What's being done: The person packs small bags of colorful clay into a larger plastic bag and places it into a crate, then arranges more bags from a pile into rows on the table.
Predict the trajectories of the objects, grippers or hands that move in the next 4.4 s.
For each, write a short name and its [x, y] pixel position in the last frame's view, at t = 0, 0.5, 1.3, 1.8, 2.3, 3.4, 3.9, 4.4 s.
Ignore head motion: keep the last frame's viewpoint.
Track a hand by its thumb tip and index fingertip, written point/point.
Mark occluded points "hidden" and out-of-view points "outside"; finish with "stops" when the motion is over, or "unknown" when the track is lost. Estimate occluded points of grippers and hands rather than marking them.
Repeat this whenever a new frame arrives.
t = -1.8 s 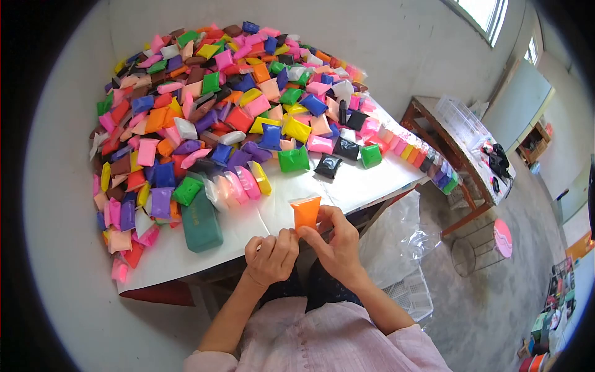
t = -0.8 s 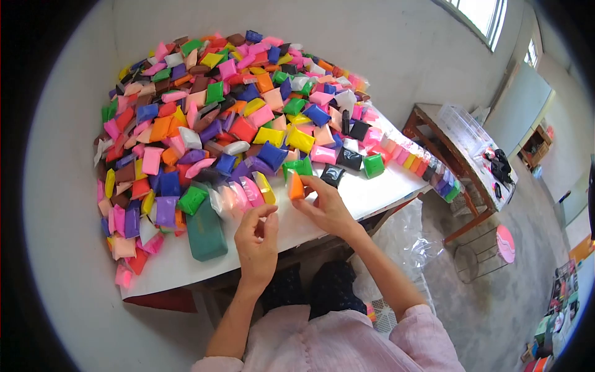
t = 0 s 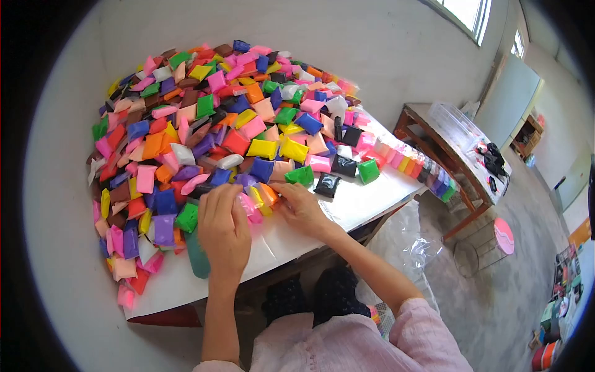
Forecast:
red clay packet: [235, 142] [235, 142] [235, 142] [235, 142] [230, 140] [300, 231] [301, 232] [302, 235]
left hand: [236, 201]/[237, 189] [248, 201]/[251, 186] [281, 241]/[288, 231] [284, 240]/[285, 235] [283, 242]/[284, 236] [297, 248]/[290, 244] [297, 250]/[293, 248] [293, 257]/[295, 252]
right hand: [276, 203]/[271, 188] [276, 209]/[270, 190] [287, 187]/[269, 178] [280, 173]/[271, 167] [231, 148]/[232, 129] [313, 251]/[321, 242] [312, 247]/[320, 245] [320, 242]/[323, 234]

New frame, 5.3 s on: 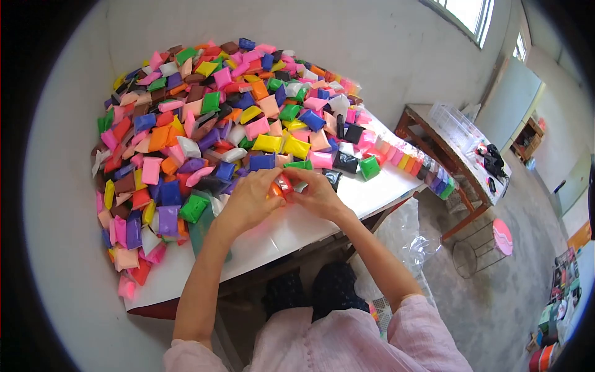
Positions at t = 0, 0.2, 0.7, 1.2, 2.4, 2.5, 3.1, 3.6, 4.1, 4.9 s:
brown clay packet: [213, 156] [213, 156] [213, 156] [213, 156] [275, 146] [298, 178] [327, 200] [314, 210] [328, 202] [352, 193]
left hand: [282, 202]/[277, 171] [280, 202]/[279, 167] [283, 202]/[286, 172] [303, 231]/[304, 224] [294, 225]/[297, 217] [294, 224]/[296, 217] [300, 232]/[298, 227] [304, 224]/[299, 217] [312, 222]/[308, 218] [311, 225]/[308, 218]
right hand: [288, 195]/[282, 169] [288, 196]/[283, 170] [299, 198]/[293, 173] [247, 157]/[250, 154] [296, 136]/[297, 141] [317, 167]/[314, 171] [340, 187]/[338, 190] [327, 194]/[327, 194] [335, 190]/[339, 188] [359, 189]/[366, 185]

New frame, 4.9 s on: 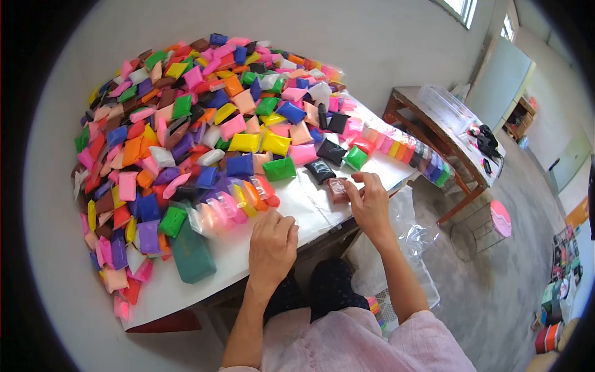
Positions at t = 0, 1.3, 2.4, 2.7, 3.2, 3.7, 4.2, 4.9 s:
brown clay packet: [338, 190] [331, 185] [346, 178] stops
black clay packet: [320, 171] [320, 171] [320, 171] [313, 168] [314, 205] [311, 212] [313, 214] [306, 211]
left hand: [295, 229]/[291, 222] [316, 220]/[312, 218] [314, 220]/[311, 219] [314, 221]/[311, 219] [298, 219]/[297, 209] [308, 232]/[302, 224] [310, 234]/[307, 234] [305, 244]/[305, 230]
right hand: [346, 184]/[353, 179] [344, 194]/[349, 195] [353, 180]/[353, 170] [315, 181]/[323, 163] [313, 222]/[329, 208] [327, 225]/[331, 215] [330, 228]/[334, 226] [303, 220]/[321, 201]

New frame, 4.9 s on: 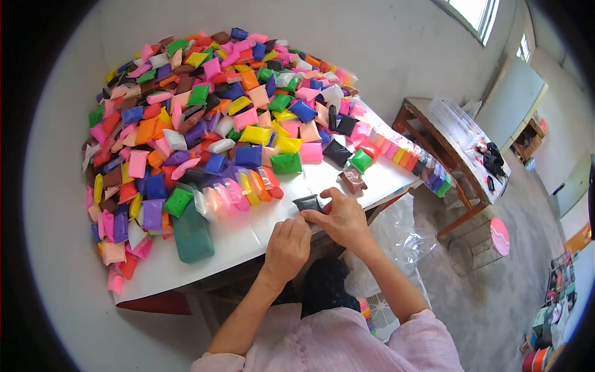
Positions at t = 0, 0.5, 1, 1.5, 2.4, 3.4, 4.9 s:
brown clay packet: [352, 180] [352, 180] [352, 180] [352, 180] [341, 191] [317, 175] [288, 173]
black clay packet: [308, 205] [291, 175] [281, 176] stops
left hand: [304, 237]/[305, 223] [259, 160]/[259, 148] [266, 161]/[271, 149] [306, 220]/[307, 201] [331, 204]/[329, 200] [301, 203]/[296, 192] [279, 219]/[279, 214]
right hand: [304, 213]/[324, 197] [295, 183]/[294, 165] [294, 185]/[287, 160] [360, 192]/[363, 176] [348, 207]/[349, 195] [318, 187]/[319, 169] [267, 132]/[262, 123]

